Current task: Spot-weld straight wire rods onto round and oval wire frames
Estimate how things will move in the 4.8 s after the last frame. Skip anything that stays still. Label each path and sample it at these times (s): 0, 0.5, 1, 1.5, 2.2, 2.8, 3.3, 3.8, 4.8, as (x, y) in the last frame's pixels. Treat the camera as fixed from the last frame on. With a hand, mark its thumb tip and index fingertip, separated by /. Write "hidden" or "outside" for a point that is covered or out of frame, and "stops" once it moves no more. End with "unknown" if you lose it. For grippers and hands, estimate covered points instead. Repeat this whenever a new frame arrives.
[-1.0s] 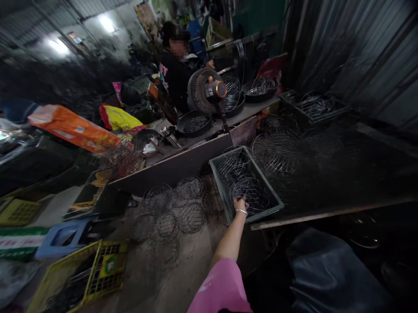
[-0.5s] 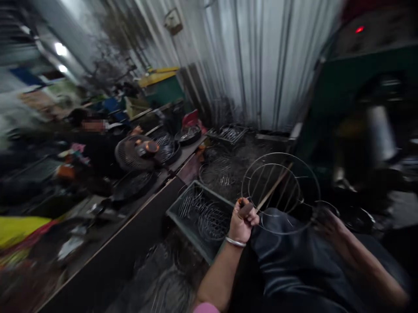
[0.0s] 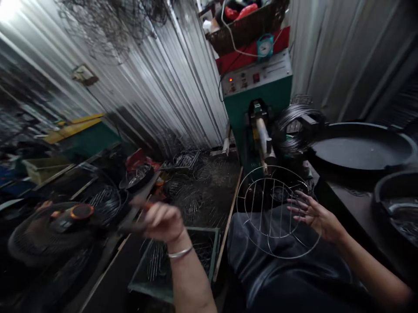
round wire rack with straight rods: (277, 211) (301, 233) (292, 229) (283, 222) (287, 229) (289, 226) (290, 231) (288, 235) (272, 234)
thin wire ring: hidden hidden hidden hidden (315, 131) (335, 145) (331, 141) (309, 137) hidden
right hand: (308, 198)/(296, 192) (320, 202)/(306, 212) (297, 137)/(295, 135) (304, 123)/(301, 122) (327, 114)/(330, 111) (344, 165)/(346, 167) (347, 139)/(343, 141) (314, 133)/(311, 137) unknown

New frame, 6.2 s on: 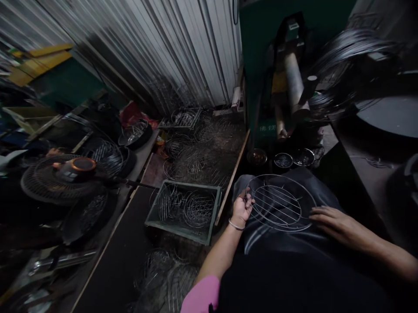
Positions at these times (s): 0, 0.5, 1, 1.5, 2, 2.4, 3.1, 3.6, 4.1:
round wire rack with straight rods: (281, 203) (283, 194) (295, 186) (294, 185) (296, 187) (296, 186) (295, 187) (311, 181) (319, 179)
thin wire ring: (283, 202) (284, 188) (297, 177) (295, 177) (298, 178) (297, 176) (297, 172) (313, 165) (322, 163)
right hand: (318, 228)/(307, 220) (302, 196)/(294, 194) (317, 178)/(305, 178) (317, 183)/(309, 180) (322, 181)/(316, 182) (314, 178)/(311, 182) (325, 172)/(325, 174) (359, 169)/(364, 174) (370, 170)/(375, 177)

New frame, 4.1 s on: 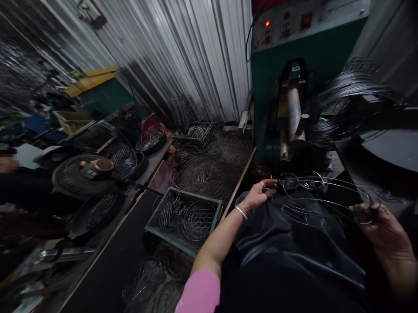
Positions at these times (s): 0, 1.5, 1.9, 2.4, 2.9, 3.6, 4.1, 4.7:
round wire rack with straight rods: (317, 205) (305, 211) (297, 211) (296, 212) (296, 199) (295, 183) (294, 173) (293, 172)
thin wire ring: (320, 190) (307, 200) (301, 196) (299, 202) (298, 190) (297, 174) (296, 165) (294, 165)
left hand: (278, 191)/(277, 182) (264, 205)/(264, 207) (287, 215)/(278, 193) (281, 213)/(279, 204) (282, 200)/(281, 200) (285, 186)/(284, 184) (282, 175)/(281, 174) (280, 173)/(281, 172)
right hand: (369, 203)/(375, 210) (361, 203)/(355, 208) (334, 204)/(331, 208) (315, 207)/(312, 211) (307, 197)/(308, 199) (309, 177)/(310, 182) (304, 165)/(306, 171) (304, 165)/(306, 171)

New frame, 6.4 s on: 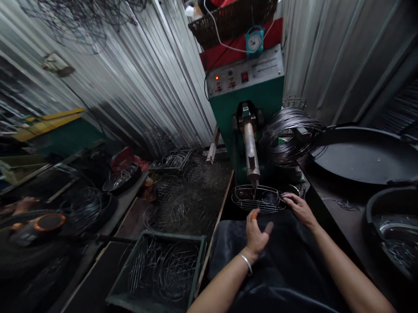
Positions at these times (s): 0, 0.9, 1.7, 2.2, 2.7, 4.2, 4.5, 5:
left hand: (269, 222)/(258, 207) (265, 216)/(259, 204) (261, 210)/(256, 199) (260, 206)/(255, 196) unknown
right hand: (284, 198)/(282, 198) (266, 206)/(265, 199) (262, 200)/(261, 193) (263, 200)/(262, 201) (268, 207)/(266, 203) (275, 204)/(275, 204) (260, 198)/(268, 202) (261, 192)/(263, 196)

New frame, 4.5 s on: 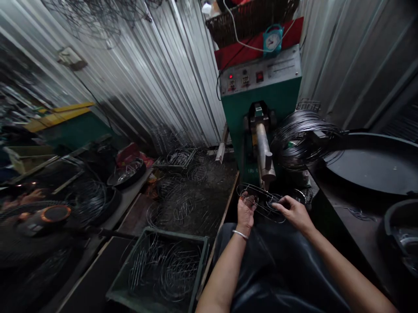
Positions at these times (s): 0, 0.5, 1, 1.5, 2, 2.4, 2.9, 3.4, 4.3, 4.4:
round wire rack with straight rods: (263, 203) (263, 202) (263, 200) (273, 204) (268, 201) (266, 200) (267, 202) (263, 200) (268, 202) (269, 204)
thin wire ring: (263, 197) (264, 195) (264, 194) (274, 198) (268, 195) (267, 194) (269, 196) (264, 194) (268, 195) (269, 196)
left hand: (253, 198)/(247, 194) (250, 196)/(246, 194) (253, 202)/(250, 200) (275, 208)/(266, 205) (260, 199)/(259, 199) (260, 198)/(259, 200) (257, 200)/(259, 200) (246, 195)/(250, 198) (270, 207)/(256, 199) (275, 212)/(259, 201)
right hand: (273, 202)/(280, 207) (274, 196)/(275, 201) (285, 203)/(285, 200) (295, 213)/(290, 210) (273, 195)/(270, 197) (284, 201)/(281, 201) (294, 209)/(291, 208) (275, 194)/(274, 197) (281, 199)/(278, 199) (281, 200)/(278, 199)

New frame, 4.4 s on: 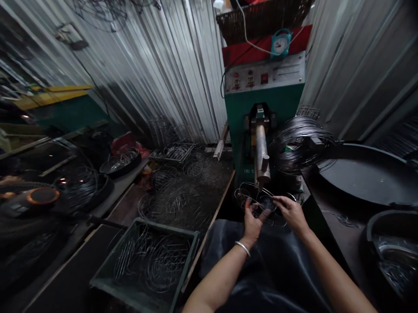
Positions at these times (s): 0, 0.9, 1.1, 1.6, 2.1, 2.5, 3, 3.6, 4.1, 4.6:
left hand: (267, 211)/(253, 199) (265, 209)/(255, 203) (261, 205)/(251, 200) (260, 202)/(249, 196) (250, 200)/(243, 198) (247, 196)/(243, 196) (256, 210)/(243, 204) (265, 215)/(250, 206) (265, 210)/(254, 205) (269, 207)/(259, 204)
right hand: (274, 200)/(271, 199) (278, 206)/(276, 205) (272, 199)/(269, 201) (270, 197)/(268, 197) (278, 204)/(276, 203) (271, 196)/(268, 198) (286, 209)/(286, 202) (287, 214)/(287, 209) (286, 214)/(284, 207) (289, 217)/(285, 209)

